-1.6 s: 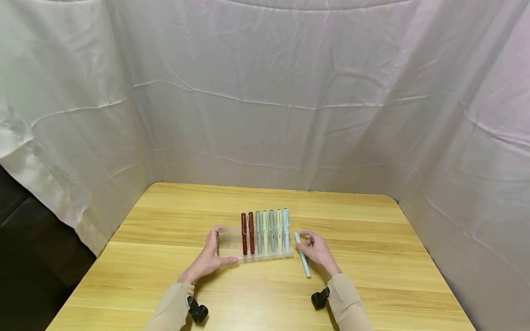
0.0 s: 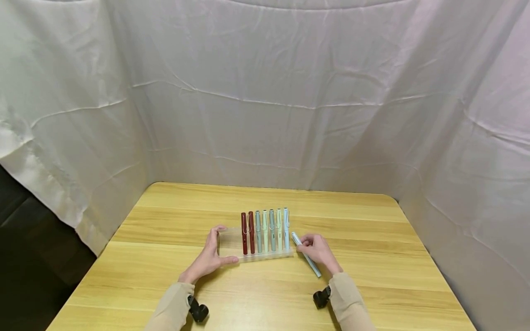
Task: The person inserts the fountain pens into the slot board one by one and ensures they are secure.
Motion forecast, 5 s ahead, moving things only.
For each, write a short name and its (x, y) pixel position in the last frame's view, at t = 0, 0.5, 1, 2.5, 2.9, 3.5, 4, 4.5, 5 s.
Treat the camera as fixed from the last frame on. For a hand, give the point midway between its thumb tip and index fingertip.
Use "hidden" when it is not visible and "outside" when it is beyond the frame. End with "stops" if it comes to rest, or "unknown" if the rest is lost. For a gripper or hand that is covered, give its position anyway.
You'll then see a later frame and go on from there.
light blue fountain pen: (306, 255) (304, 252) (298, 246) (255, 235) (248, 235) (244, 239) (241, 240) stops
right hand: (300, 246) (299, 242) (297, 237) (257, 229) (250, 230) (244, 232) (240, 234) (241, 227) (239, 225)

